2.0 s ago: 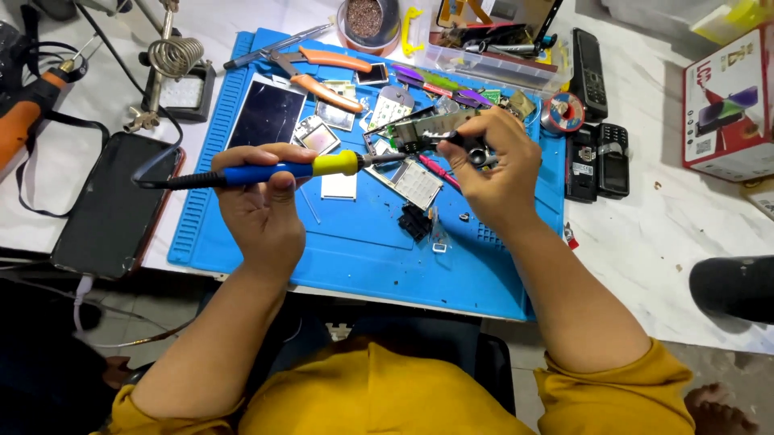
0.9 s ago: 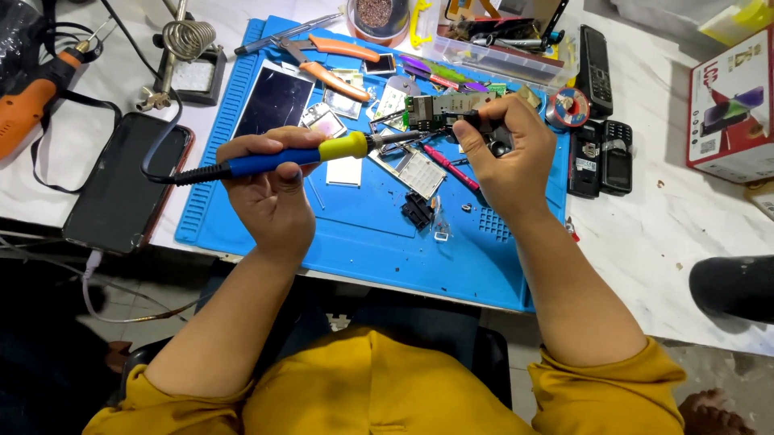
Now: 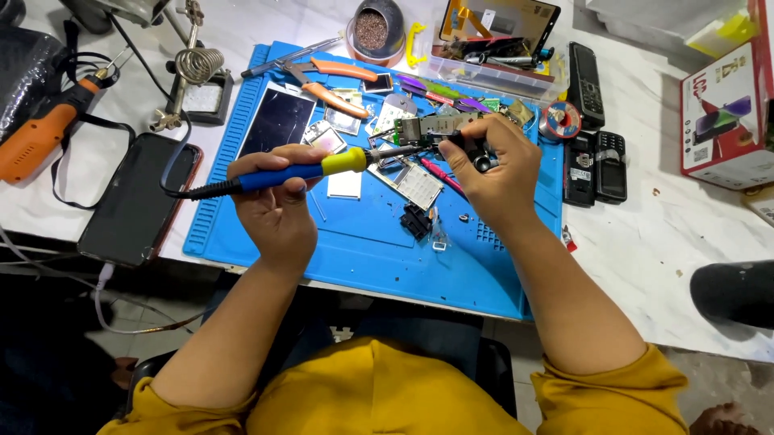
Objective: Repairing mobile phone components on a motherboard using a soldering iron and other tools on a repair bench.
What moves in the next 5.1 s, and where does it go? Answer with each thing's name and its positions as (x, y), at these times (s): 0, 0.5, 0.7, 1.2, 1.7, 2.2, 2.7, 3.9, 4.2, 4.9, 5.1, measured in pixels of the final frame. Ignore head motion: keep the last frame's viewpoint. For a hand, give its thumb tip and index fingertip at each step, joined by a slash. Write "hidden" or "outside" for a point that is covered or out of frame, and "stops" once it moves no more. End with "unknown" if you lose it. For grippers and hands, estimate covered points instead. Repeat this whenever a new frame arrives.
blue and yellow soldering iron: (307, 170) (308, 174) (314, 173) (316, 175) (314, 177) (307, 177) (303, 176) (44, 155) (79, 145) (96, 116) (93, 100)
phone motherboard with black clamp: (439, 128) (427, 151) (421, 156) (422, 156) (419, 161) (430, 139) (437, 132) (451, 129) (457, 130) (452, 134) (450, 131)
left hand: (294, 186)/(281, 166) (299, 181)/(291, 163) (306, 180)/(301, 164) (308, 178)/(305, 166) (310, 180)/(307, 171) (299, 182)/(294, 170) (294, 184)/(283, 168) outside/(1, 167) (49, 150)/(36, 155) (84, 120)/(62, 113) (96, 93)/(101, 83)
right hand: (442, 139)/(458, 141) (421, 160)/(436, 162) (418, 163)/(431, 166) (419, 161)/(433, 165) (417, 162)/(430, 174) (428, 156)/(451, 148) (438, 146)/(455, 143) (459, 136)/(473, 135) (458, 137)/(474, 139) (456, 140)/(472, 139) (451, 144)/(468, 139)

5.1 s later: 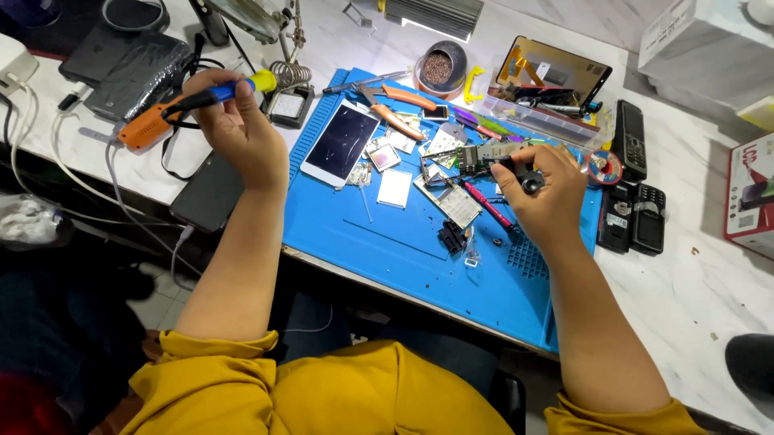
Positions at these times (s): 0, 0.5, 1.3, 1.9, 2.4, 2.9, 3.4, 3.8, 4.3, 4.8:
blue and yellow soldering iron: (230, 89) (212, 75) (209, 77) (218, 96) (224, 96) (213, 89) (216, 65) (212, 81) (217, 76) (212, 70)
left hand: (235, 84)/(237, 78) (190, 66)/(184, 57) (192, 69)/(179, 61) (207, 92)/(193, 92) (213, 95)/(202, 93) (204, 90)/(200, 83) (206, 60)/(188, 46) (202, 84)/(190, 68) (204, 72)/(194, 66) (196, 68)/(191, 58)

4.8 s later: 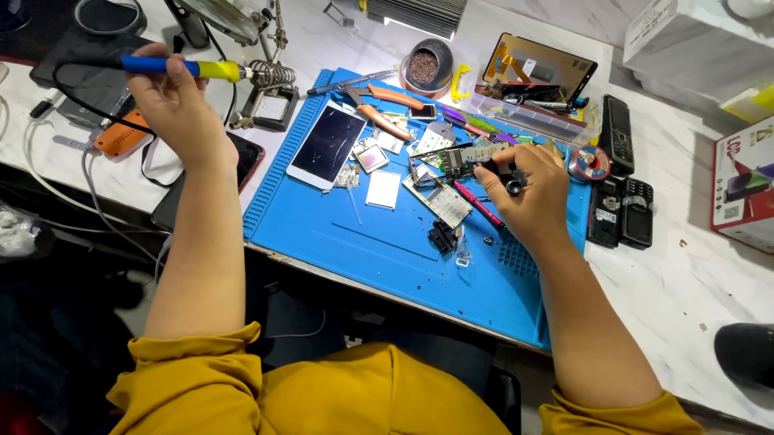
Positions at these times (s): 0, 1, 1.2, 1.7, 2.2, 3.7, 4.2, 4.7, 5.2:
blue and yellow soldering iron: (189, 68) (189, 62) (198, 63) (203, 100) (210, 101) stops
phone motherboard with black clamp: (478, 156) (475, 156) (477, 155) (483, 152) (488, 150) (474, 173) (461, 183) (470, 161) (481, 159)
left hand: (171, 65)/(165, 56) (174, 62)/(161, 45) (187, 64)/(175, 53) (211, 92)/(201, 90) (273, 186)/(242, 181) (482, 161)/(508, 134) (477, 170)/(502, 132) (476, 144)/(496, 122) (475, 126)/(488, 109)
right hand: (478, 169)/(494, 170) (476, 168)/(493, 170) (477, 168)/(493, 168) (486, 163)/(500, 163) (493, 157)/(504, 157) (475, 182)/(483, 177) (467, 189)/(477, 184) (480, 162)/(489, 161) (491, 159)/(507, 152)

